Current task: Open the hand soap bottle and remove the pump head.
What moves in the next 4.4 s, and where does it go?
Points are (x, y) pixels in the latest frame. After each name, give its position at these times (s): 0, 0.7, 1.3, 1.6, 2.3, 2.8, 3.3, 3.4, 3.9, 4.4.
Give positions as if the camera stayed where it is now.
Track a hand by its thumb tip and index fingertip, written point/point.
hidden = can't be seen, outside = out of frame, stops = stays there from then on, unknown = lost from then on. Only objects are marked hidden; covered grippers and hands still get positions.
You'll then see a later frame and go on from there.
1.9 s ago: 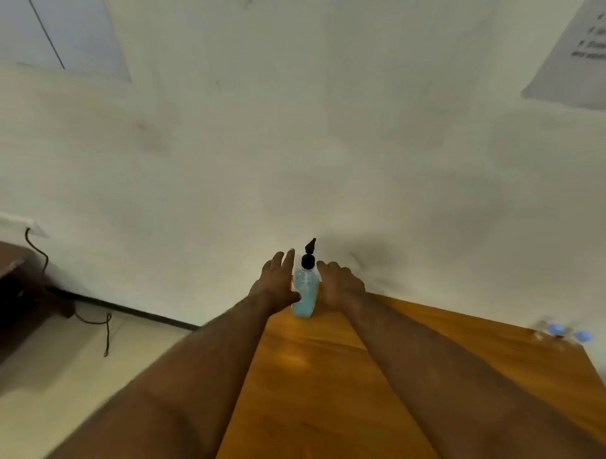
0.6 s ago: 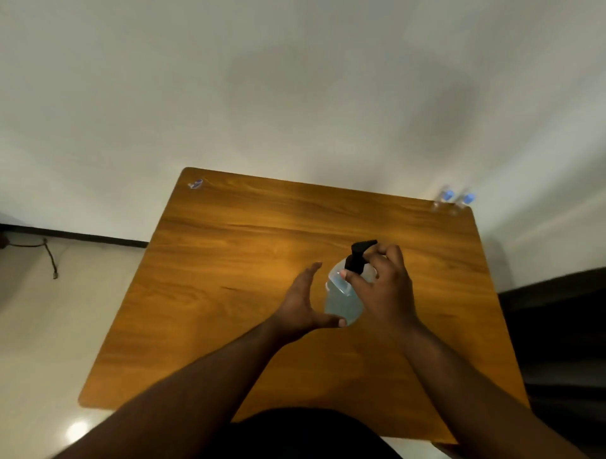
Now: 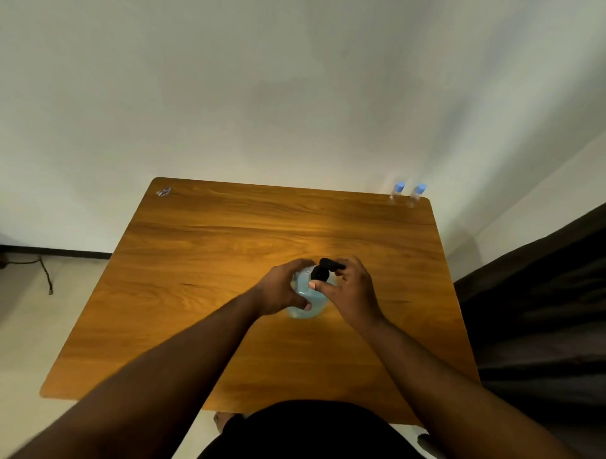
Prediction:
clear bottle of blue hand soap: (307, 294) (287, 291) (292, 289) stops
black pump head with white tube: (322, 272) (292, 265) (292, 263) (292, 263) (296, 264) (294, 263) (293, 262) (293, 260) (305, 205) (305, 198)
left hand: (311, 310)/(313, 265) (283, 305)/(290, 261) stops
right hand: (310, 283)/(324, 265) (282, 279)/(293, 258) (289, 278)/(290, 257) (285, 274)/(291, 254) (283, 274)/(296, 243) (294, 265)/(309, 233) (277, 274)/(285, 257) (282, 268)/(288, 255) (292, 216)/(297, 195) (294, 212)/(294, 189)

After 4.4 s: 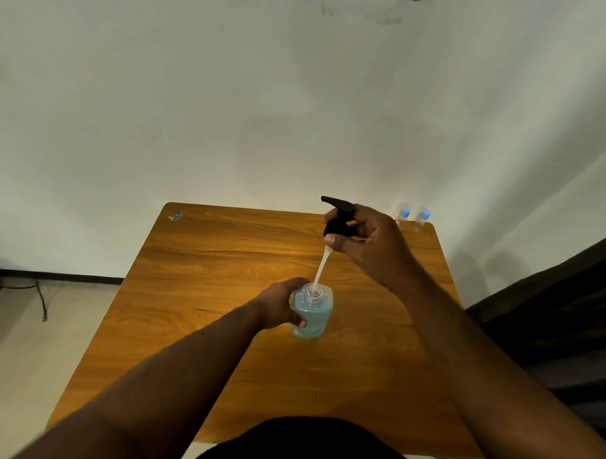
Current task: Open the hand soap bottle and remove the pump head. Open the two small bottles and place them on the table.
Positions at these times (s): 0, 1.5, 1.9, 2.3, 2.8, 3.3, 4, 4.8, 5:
black pump head with white tube: (337, 225) (256, 234) (209, 300) (218, 318) (224, 309) stops
small clear bottle: (400, 221) (400, 221) (400, 221) (400, 221) (400, 221) (400, 221) (400, 221) (409, 254) (411, 295)
small blue cap: (404, 213) (404, 213) (404, 213) (404, 213) (404, 213) (404, 213) (404, 213) (418, 245) (421, 284)
left hand: (305, 328)/(310, 285) (254, 327)/(243, 272) (178, 333)/(180, 286) (174, 338)/(194, 295) (193, 304)/(213, 266) (330, 236)/(344, 202) (392, 259)/(388, 235) (398, 280)/(382, 254) (413, 309)/(394, 283)
right hand: (326, 238)/(326, 216) (247, 253)/(228, 228) (211, 299)/(201, 298) (219, 320)/(217, 315) (239, 251)/(235, 252) (402, 196)/(396, 193) (425, 222)/(415, 214) (416, 247)/(416, 248) (418, 285)/(410, 279)

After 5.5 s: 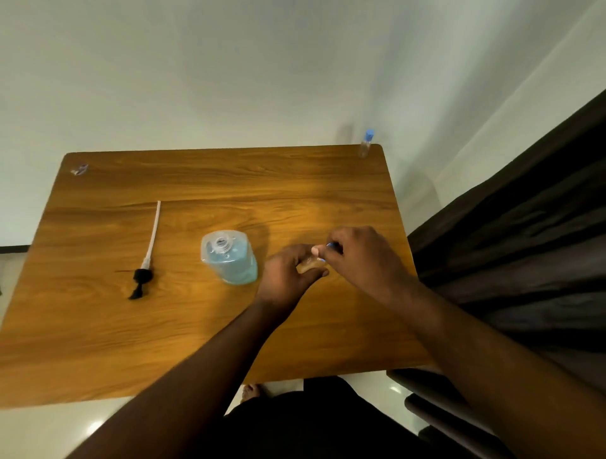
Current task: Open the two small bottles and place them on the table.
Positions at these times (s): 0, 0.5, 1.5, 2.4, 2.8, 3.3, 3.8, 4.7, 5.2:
small clear bottle: (313, 260) (299, 279) (314, 255) (316, 250) stops
small blue cap: (332, 247) (315, 269) (338, 254) (333, 254) stops
small clear bottle: (365, 148) (365, 148) (365, 148) (365, 148) (365, 148) (365, 148) (364, 149) (321, 188) (301, 220)
small blue cap: (369, 135) (369, 135) (369, 135) (369, 135) (369, 135) (369, 135) (368, 136) (335, 171) (313, 204)
left hand: (326, 271)/(320, 257) (312, 294)/(309, 268) (320, 260)/(317, 246) (334, 260)/(306, 217) (347, 191)/(329, 169) (347, 182)/(341, 163) (337, 180)/(339, 170) (337, 193)/(334, 177) (317, 233)/(316, 211)
right hand: (312, 246)/(329, 251) (291, 274)/(311, 256) (339, 261)/(337, 245) (345, 266)/(344, 231) (377, 216)/(377, 187) (383, 154)/(376, 136) (370, 144)/(360, 139) (347, 175)/(307, 147) (298, 215)/(298, 187)

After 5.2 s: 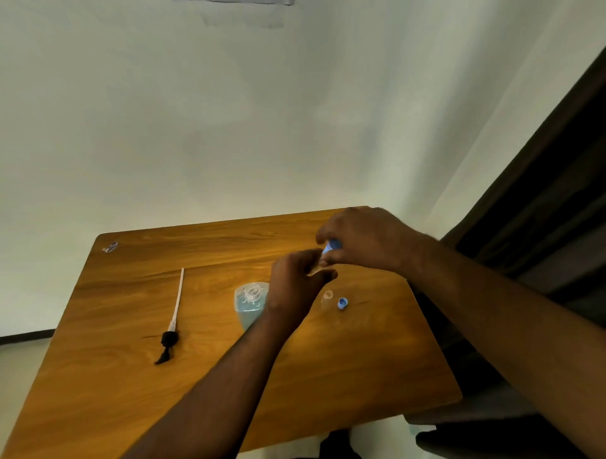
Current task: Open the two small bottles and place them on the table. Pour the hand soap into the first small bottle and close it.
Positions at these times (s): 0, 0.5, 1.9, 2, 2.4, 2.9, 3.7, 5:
clear bottle of blue hand soap: (251, 303) (251, 303) (251, 303) (251, 303) (255, 307) (246, 279) (253, 228) (259, 204)
small clear bottle: (319, 264) (326, 297) (298, 316) (282, 321) (217, 329) (198, 302) (234, 267) (226, 262)
small blue cap: (331, 247) (353, 279) (336, 321) (335, 322) stops
left hand: (334, 272)/(332, 255) (337, 305)/(329, 288) (308, 321)/(301, 302) (290, 327)/(285, 306) (223, 343)/(221, 320) (196, 316)/(201, 284) (236, 283)/(222, 239) (228, 278)/(213, 234)
right hand: (320, 257)/(317, 237) (349, 287)/(348, 272) (319, 324)/(319, 301) (298, 330)/(300, 302) (235, 329)/(271, 268) (220, 303)/(242, 258) (236, 250)/(242, 203) (246, 238)/(234, 194)

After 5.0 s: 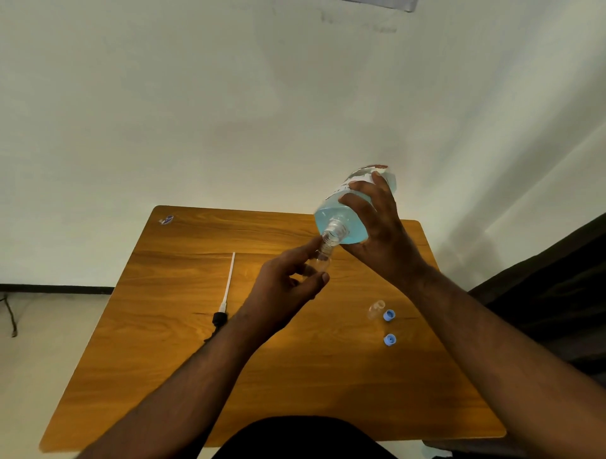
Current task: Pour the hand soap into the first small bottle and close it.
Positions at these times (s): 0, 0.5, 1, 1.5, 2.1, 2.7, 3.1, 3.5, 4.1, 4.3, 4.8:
clear bottle of blue hand soap: (352, 206) (352, 200) (353, 198) (356, 196) (357, 194) (360, 192) (360, 192) (361, 193) (360, 193) (359, 192) (357, 202)
left hand: (325, 276)/(321, 230) (325, 273)/(319, 227) (326, 269)/(321, 226) (329, 267)/(323, 223) stops
right hand: (335, 237)/(341, 194) (337, 233)/(340, 190) (339, 231)/(342, 189) (342, 229)/(343, 188) (344, 228)/(345, 185) (346, 227)/(348, 184) (345, 228)/(347, 184) (346, 228)/(349, 184) (346, 228)/(349, 184) (345, 227)/(347, 183) (341, 234)/(348, 190)

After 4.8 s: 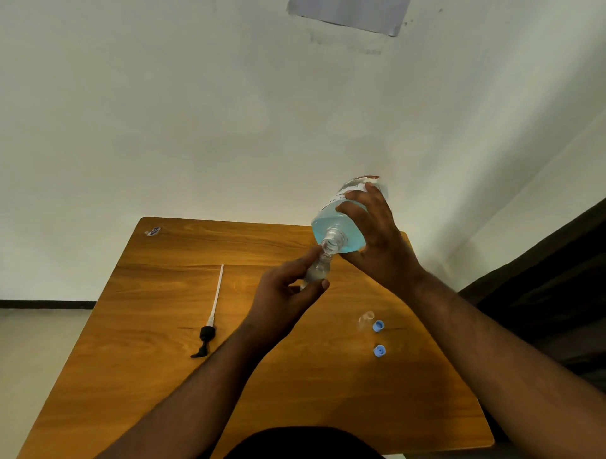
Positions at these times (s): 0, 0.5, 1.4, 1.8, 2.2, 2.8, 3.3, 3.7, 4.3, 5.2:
clear bottle of blue hand soap: (347, 215) (342, 241) (349, 225) (350, 225) (351, 225) (353, 225) (345, 251) (334, 302) (344, 316) (357, 327)
small clear bottle: (318, 269) (314, 279) (314, 277) (313, 279) (313, 278) (315, 280) (315, 286) (311, 303) (334, 306) (365, 303)
small blue cap: (380, 350) (380, 350) (380, 350) (380, 350) (380, 350) (380, 350) (380, 350) hidden hidden (417, 295)
left hand: (323, 281)/(318, 241) (322, 289)/(321, 252) (320, 289)/(317, 249) (319, 290)/(318, 250) (320, 289)/(319, 250) (323, 291)/(321, 251) (323, 297)/(322, 264) (318, 314)/(314, 292) (341, 319)/(334, 296) (373, 317)/(369, 293)
right hand: (331, 246)/(337, 203) (326, 262)/(342, 219) (336, 255)/(338, 214) (340, 257)/(339, 215) (339, 257)/(339, 216) (342, 255)/(342, 215) (332, 270)/(351, 225) (318, 319)/(337, 278) (321, 338)/(333, 291) (398, 303)/(397, 281)

